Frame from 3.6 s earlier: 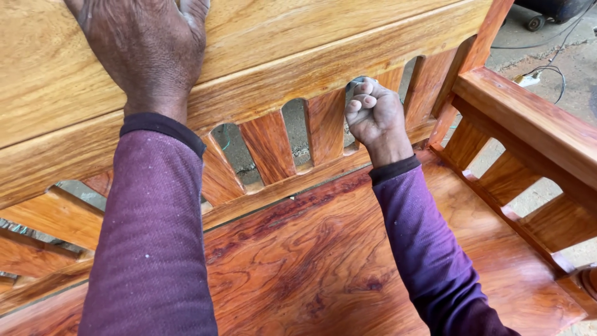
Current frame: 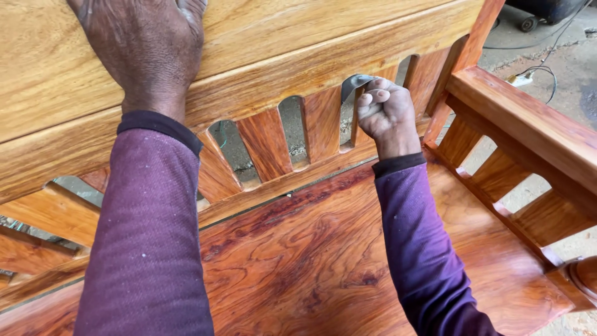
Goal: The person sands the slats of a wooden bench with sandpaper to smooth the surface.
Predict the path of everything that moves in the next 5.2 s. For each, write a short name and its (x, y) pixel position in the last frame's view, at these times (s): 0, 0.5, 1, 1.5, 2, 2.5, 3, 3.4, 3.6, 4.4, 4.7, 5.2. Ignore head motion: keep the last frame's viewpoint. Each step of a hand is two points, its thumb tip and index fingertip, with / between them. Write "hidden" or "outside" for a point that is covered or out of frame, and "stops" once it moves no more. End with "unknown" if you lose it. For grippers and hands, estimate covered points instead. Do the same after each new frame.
folded gray sandpaper strip: (354, 85) (348, 83) (353, 77) (362, 80) (356, 85) (355, 88) (414, 94) (420, 85) (414, 70) (411, 61) (409, 68) (414, 66)
right hand: (373, 81)/(380, 79) (347, 94)/(352, 97) (366, 77)/(368, 72) (366, 76)/(357, 85) (369, 80)/(378, 78) (353, 93)/(353, 91) (449, 90)/(441, 91) (435, 89)/(422, 91) (421, 71)/(410, 70) (409, 66)/(407, 72) (403, 75)/(403, 66) (418, 64)/(418, 68)

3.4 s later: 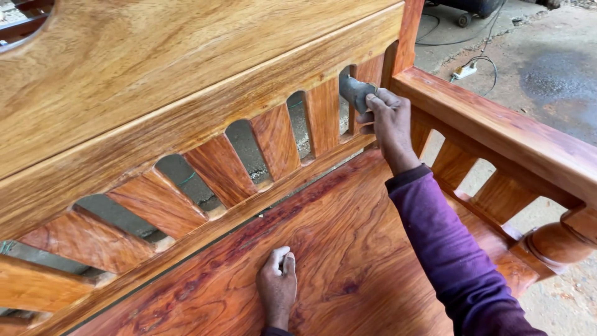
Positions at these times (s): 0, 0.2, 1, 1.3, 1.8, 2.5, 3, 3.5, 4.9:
folded gray sandpaper strip: (356, 91) (350, 77) (343, 70) (342, 77) (352, 73) (344, 73) (343, 79) (348, 79) (340, 78)
right hand: (370, 93)/(359, 97) (357, 77)/(347, 78) (342, 76)/(342, 80) (337, 85)/(336, 77) (356, 71)/(355, 75) (343, 72)/(344, 77) (350, 69)/(347, 73) (351, 70)/(349, 75) (347, 78)/(341, 77)

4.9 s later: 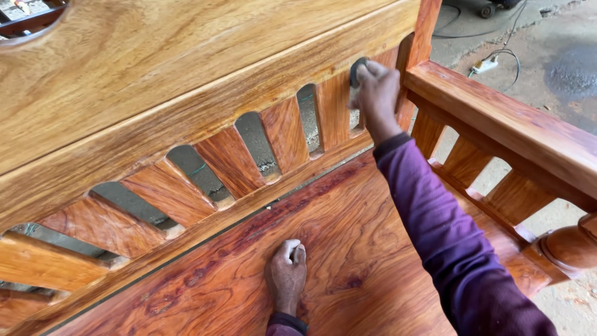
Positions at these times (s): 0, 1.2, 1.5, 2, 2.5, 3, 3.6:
folded gray sandpaper strip: (357, 71) (358, 64) (361, 74) (362, 74) (361, 78) (365, 73) (330, 132)
right hand: (364, 71)/(358, 69) (359, 78)/(356, 73) (362, 87)/(358, 79) (370, 62)/(368, 67) (368, 57)/(369, 69) (372, 56)/(367, 61) (348, 151)/(332, 141)

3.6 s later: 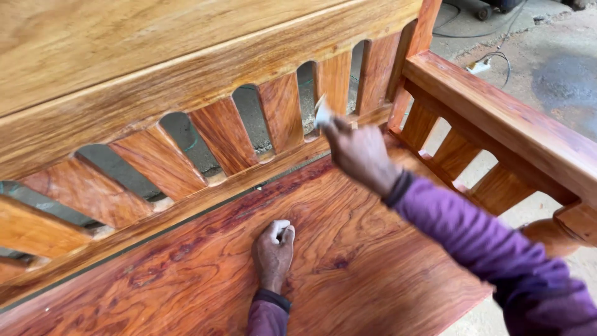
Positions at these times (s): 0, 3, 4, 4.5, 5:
folded gray sandpaper strip: (322, 113) outside outside outside outside
left hand: (290, 227)/(286, 224) outside outside outside outside
right hand: (339, 133)/(324, 122) (61, 267)/(70, 228) (163, 286)/(178, 253) stops

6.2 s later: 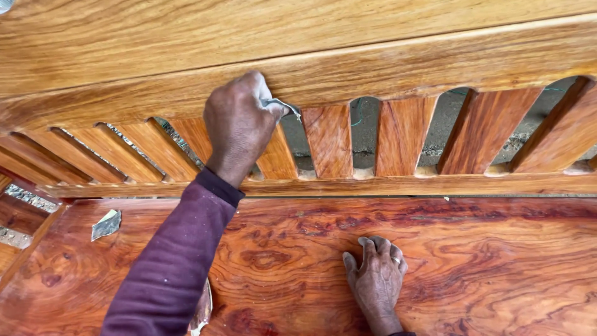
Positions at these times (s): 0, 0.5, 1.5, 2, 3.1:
left hand: (276, 102)/(265, 101) (290, 94)/(286, 107) (279, 107)/(270, 110) (282, 95)/(289, 100) (273, 93)/(277, 90)

